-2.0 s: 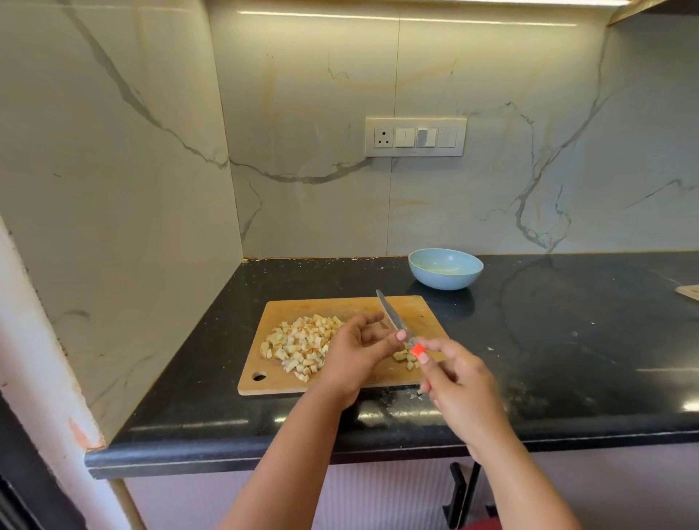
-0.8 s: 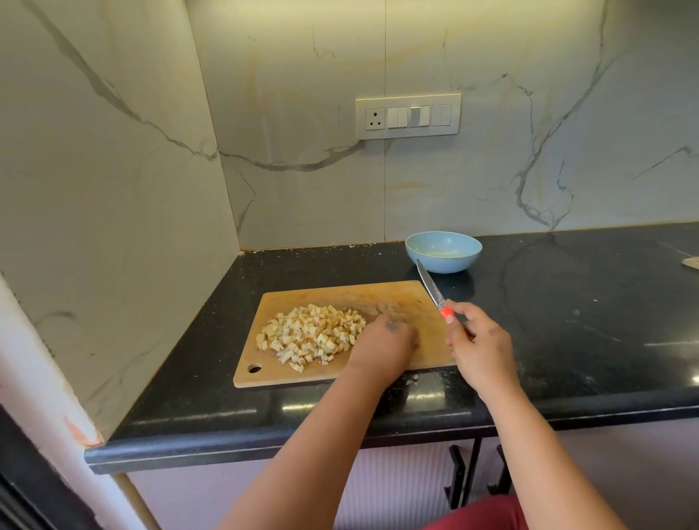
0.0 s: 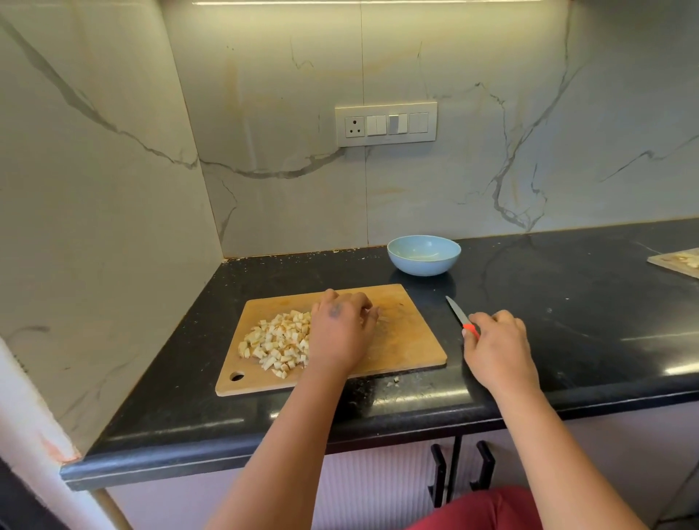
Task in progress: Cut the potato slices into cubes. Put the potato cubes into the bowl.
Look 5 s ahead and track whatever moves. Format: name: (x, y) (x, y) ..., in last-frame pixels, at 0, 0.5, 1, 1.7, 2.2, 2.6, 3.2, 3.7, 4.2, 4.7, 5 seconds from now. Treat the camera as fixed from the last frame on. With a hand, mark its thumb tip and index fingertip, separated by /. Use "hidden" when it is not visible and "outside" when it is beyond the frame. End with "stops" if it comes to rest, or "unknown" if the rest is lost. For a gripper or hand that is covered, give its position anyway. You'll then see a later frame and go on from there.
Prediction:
pile of potato cubes: (282, 341) (308, 338) (322, 336) (328, 335) (327, 336) (333, 319) (331, 322) (329, 324) (326, 320) (345, 307) (322, 324)
left hand: (377, 303)/(368, 306) (260, 307)/(232, 314) (300, 298)/(298, 307) (261, 285)/(278, 287) (297, 305)/(292, 286) (244, 303)/(259, 287) (252, 324)/(264, 308) (264, 322)/(270, 319) (263, 327)/(260, 336) (259, 326)/(257, 315) (271, 331)/(269, 323)
right hand: (471, 328)/(473, 322) (367, 303)/(373, 290) (350, 293)/(354, 289) (328, 285)/(325, 293) (338, 273)/(326, 278) (263, 360)/(256, 348) (292, 320)/(289, 320) (339, 309)/(353, 290) (323, 338)/(365, 299) (286, 334)/(278, 324) (300, 276)/(297, 274)

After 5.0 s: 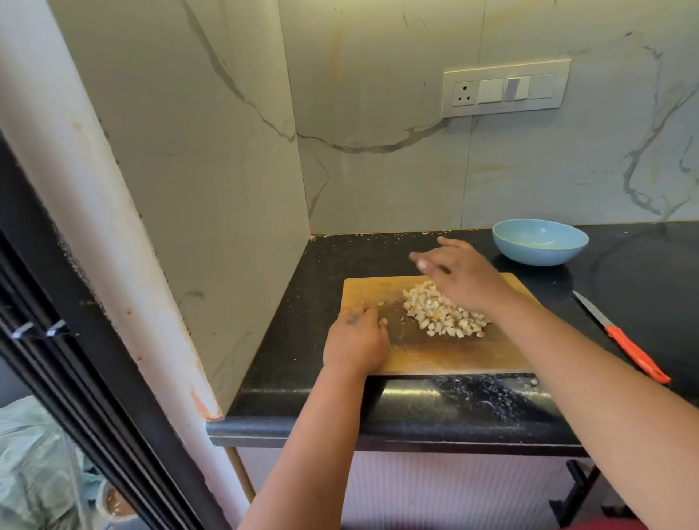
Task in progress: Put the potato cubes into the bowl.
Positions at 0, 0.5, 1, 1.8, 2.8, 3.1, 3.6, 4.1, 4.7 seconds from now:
wooden cutting board: (446, 322) (446, 322) (446, 322) (446, 322) (446, 322) (446, 322) (446, 322) (446, 322) (439, 286)
light blue bowl: (540, 242) (540, 242) (540, 242) (541, 240) (487, 380) (485, 395) (470, 360) (457, 331) (453, 336)
pile of potato cubes: (439, 311) (443, 310) (455, 309) (452, 297) (452, 297) (452, 297) (452, 297) (452, 297) (435, 272)
left hand: (381, 314)/(375, 305) (385, 315)/(379, 298) (421, 294)/(416, 282) (547, 248)/(523, 248) (458, 421)/(433, 376) (455, 447)/(423, 386) (451, 406)/(418, 350) (435, 367)/(409, 307) (354, 276)/(329, 284)
right hand: (420, 258)/(410, 255) (454, 272)/(444, 269) (531, 270)/(527, 259) (580, 233)/(577, 234) (539, 379)/(544, 346) (546, 380)/(563, 352) (535, 342)/(542, 320) (515, 314)/(522, 302) (532, 285)/(531, 295)

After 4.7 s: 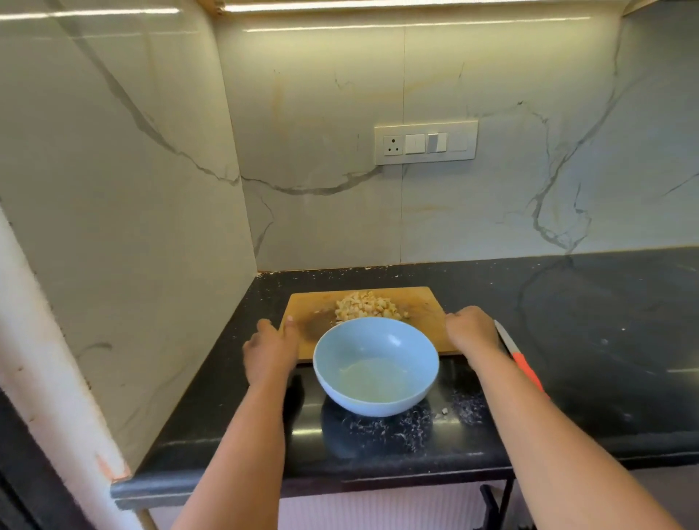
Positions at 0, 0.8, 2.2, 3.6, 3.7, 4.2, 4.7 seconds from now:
wooden cutting board: (369, 320) (363, 301) (319, 288) (321, 296) stops
pile of potato cubes: (367, 307) (365, 290) (312, 271) (326, 281) (327, 277) (335, 288) (332, 284)
left hand: (288, 315)/(266, 323) (294, 316)/(287, 315) (285, 326)/(283, 306) (293, 340)/(296, 317) (293, 339)/(296, 316) (292, 345)/(295, 323) (290, 351)/(293, 326)
right hand: (452, 316)/(454, 325) (442, 303)/(435, 300) (320, 274)/(316, 238) (341, 321)/(339, 307) (321, 323)/(314, 311) (385, 300)/(374, 292) (383, 333)/(368, 333)

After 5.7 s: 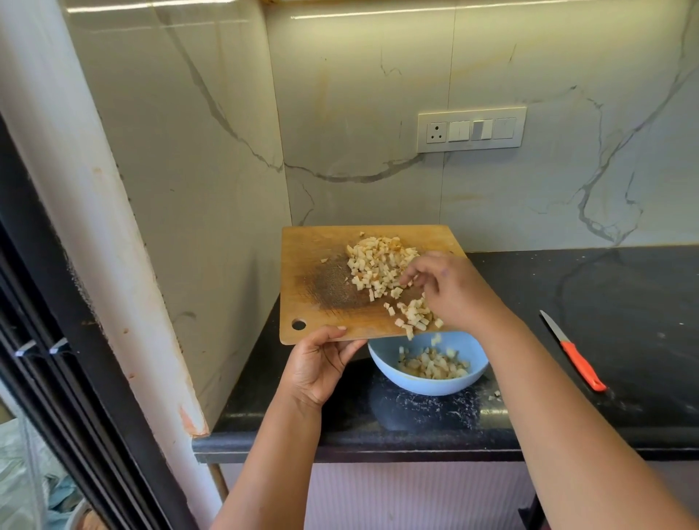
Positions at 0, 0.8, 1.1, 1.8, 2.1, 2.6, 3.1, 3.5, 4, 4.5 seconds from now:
pile of potato cubes: (381, 267) (385, 267) (385, 267) (379, 267) (375, 269) (386, 274) (384, 270) (383, 267) (381, 266) (366, 266)
right hand: (431, 279)/(402, 284) (431, 312)/(414, 311) (457, 299)/(433, 283) (416, 261)/(383, 228) (422, 275)/(385, 258) (434, 285)/(411, 283) (414, 332)/(409, 333) (434, 298)/(408, 281) (417, 322)/(420, 318) (331, 261)/(338, 234)

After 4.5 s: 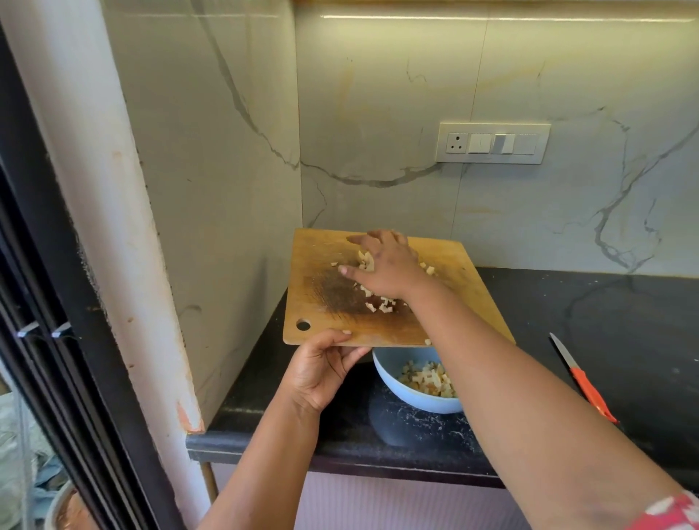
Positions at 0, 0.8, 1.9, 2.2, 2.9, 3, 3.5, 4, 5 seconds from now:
pile of potato cubes: (377, 273) (400, 273) (399, 272) (432, 377) stops
right hand: (342, 265)/(350, 238) (382, 315)/(377, 311) (409, 310)/(395, 301) (448, 356)/(423, 360) (419, 278)/(398, 267) (388, 259)/(368, 246) (345, 289)/(339, 285) (437, 361)/(425, 358) (387, 299)/(381, 293)

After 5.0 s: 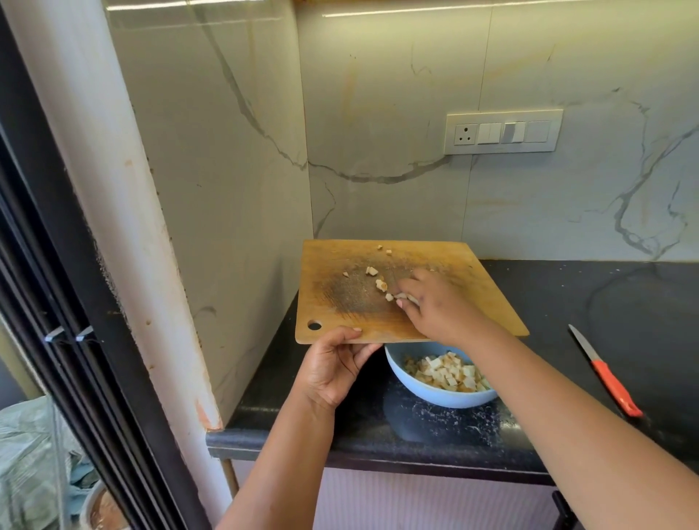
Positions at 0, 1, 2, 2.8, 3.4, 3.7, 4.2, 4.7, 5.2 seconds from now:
right hand: (399, 295)/(393, 290) (457, 306)/(437, 308) (462, 345)/(438, 348) (446, 339)/(447, 344) (376, 241)/(376, 229) (374, 282)/(367, 280) (442, 351)/(433, 348) (360, 273)/(335, 261) (470, 340)/(446, 352)

